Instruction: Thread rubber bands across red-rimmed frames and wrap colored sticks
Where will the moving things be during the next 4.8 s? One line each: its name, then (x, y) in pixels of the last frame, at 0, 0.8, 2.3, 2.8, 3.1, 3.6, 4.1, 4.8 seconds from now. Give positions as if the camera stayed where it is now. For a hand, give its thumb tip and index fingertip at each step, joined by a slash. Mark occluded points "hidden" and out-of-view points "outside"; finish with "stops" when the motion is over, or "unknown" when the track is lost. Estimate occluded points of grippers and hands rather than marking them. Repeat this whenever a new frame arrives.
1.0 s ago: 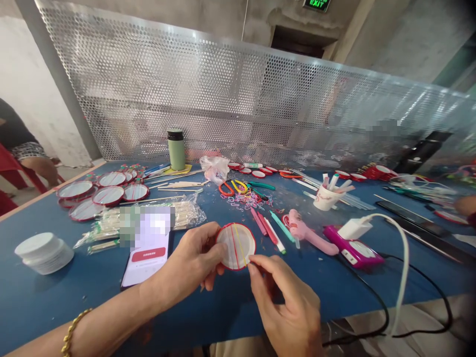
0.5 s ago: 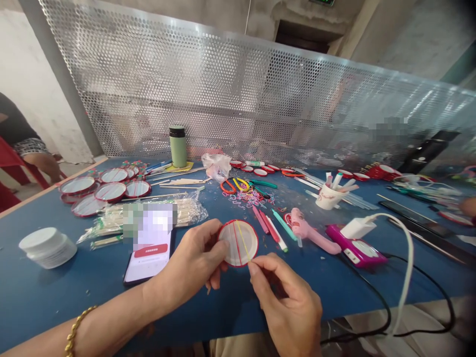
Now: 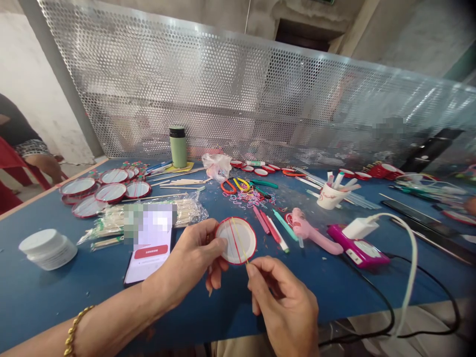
red-rimmed round frame: (236, 241) (237, 244) (237, 251) (238, 255) (233, 258) (232, 258) stops
light blue rubber band: hidden hidden hidden hidden hidden (268, 193) (233, 228) (236, 241)
yellow rubber band: (239, 242) (231, 245) (240, 251) (241, 255) hidden hidden hidden hidden
left hand: (234, 240)/(227, 249) (234, 242)/(228, 250) (230, 249)/(227, 254) (225, 253)/(226, 259) (223, 252)/(229, 246) (217, 249)/(223, 245) (233, 241)/(231, 245) (228, 243)/(228, 249)
right hand: (248, 266)/(246, 279) (261, 265)/(254, 269) (271, 204)/(268, 204) (278, 198)/(275, 201) (271, 205)/(265, 206) (275, 194)/(273, 198) (236, 234)/(236, 240) (241, 241)/(242, 253)

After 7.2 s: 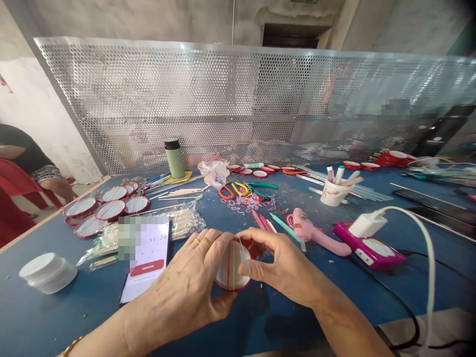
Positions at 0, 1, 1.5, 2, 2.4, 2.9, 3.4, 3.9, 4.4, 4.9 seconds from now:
red-rimmed round frame: (233, 265) (225, 255) (214, 237) (216, 240) (217, 243) (220, 244) (220, 245) (228, 258) (226, 254) (239, 241)
light blue rubber band: (237, 260) (226, 255) (217, 241) (220, 244) (222, 246) (222, 248) (225, 247) hidden hidden hidden
yellow rubber band: (234, 266) (224, 258) hidden hidden hidden hidden hidden (227, 260) (227, 255) (242, 240)
left hand: (226, 278)/(238, 240) (221, 265)/(228, 228) (213, 249)/(208, 212) (218, 253)/(212, 215) (217, 257)/(215, 218) (219, 259)/(217, 221) (222, 262)/(216, 220) (227, 280)/(227, 227) (228, 272)/(226, 227) (216, 236)/(223, 241)
right hand: (235, 268)/(228, 243) (231, 244)/(222, 244) (235, 252)/(236, 247) (242, 247)/(241, 240) (245, 247)/(243, 241) (246, 259)/(248, 245) (249, 267)/(247, 255) (252, 249)/(247, 249) (230, 262)/(228, 259) (246, 248)/(244, 246)

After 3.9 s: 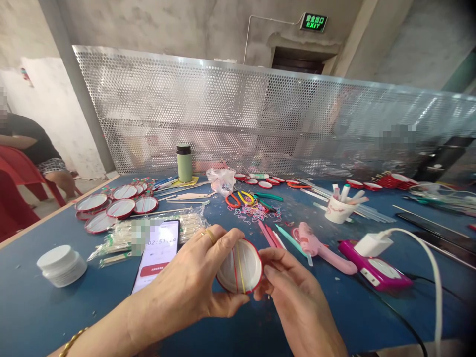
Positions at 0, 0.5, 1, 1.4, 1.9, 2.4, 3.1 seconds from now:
red-rimmed round frame: (240, 266) (238, 263) (250, 251) (246, 256) (245, 256) (246, 271) (245, 270)
yellow rubber band: (241, 268) (240, 265) (254, 251) (250, 256) (248, 256) (251, 269) (248, 268)
left hand: (239, 289)/(244, 235) (239, 280)/(241, 235) (230, 243)/(235, 249) (243, 250)/(236, 273) (243, 252)/(238, 271) (243, 275)/(243, 289) (242, 259)/(234, 279)
right hand: (266, 259)/(259, 258) (246, 270)/(239, 267) (260, 258)/(255, 256) (257, 262)/(252, 261) (256, 264)/(249, 261) (258, 265)/(251, 269) (259, 268)/(251, 273)

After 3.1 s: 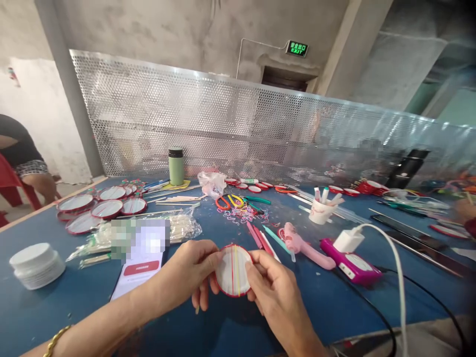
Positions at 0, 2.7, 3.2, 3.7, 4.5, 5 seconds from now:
red-rimmed round frame: (234, 270) (228, 261) stops
yellow rubber band: (237, 270) (222, 264) (222, 264) hidden hidden hidden
flat wooden stick: hidden hidden hidden (190, 172) (202, 203) (214, 212)
left hand: (229, 252)/(221, 273) (175, 197)/(175, 191) unknown

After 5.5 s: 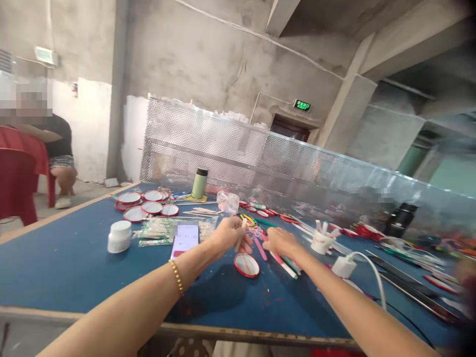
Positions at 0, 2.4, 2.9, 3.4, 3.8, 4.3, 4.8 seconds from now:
red marker pen: (274, 255) hidden hidden (366, 354) (317, 293) (289, 284) (293, 290)
flat wooden stick: (242, 228) outside outside outside (244, 261) hidden hidden
left hand: (248, 232)/(249, 231) outside unknown

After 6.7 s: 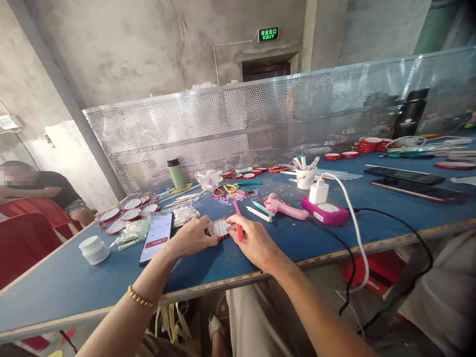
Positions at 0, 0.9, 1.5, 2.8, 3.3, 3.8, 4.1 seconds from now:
red marker pen: (239, 231) (240, 231) (240, 231) (250, 225) (237, 230) (235, 234) (236, 234)
flat wooden stick: hidden hidden hidden (197, 228) (202, 236) (203, 251) (207, 252)
left hand: (217, 236)/(210, 231) (216, 237)/(209, 232) (214, 236)/(210, 231) (200, 224)/(207, 229) (206, 230)/(215, 235) (209, 232)/(216, 238) (214, 230)/(221, 244)
right hand: (233, 232)/(222, 222) (234, 232)/(223, 222) (234, 233)/(224, 224) (237, 218)/(231, 214) (224, 221)/(217, 219) (221, 226)/(216, 229) (221, 226)/(219, 230)

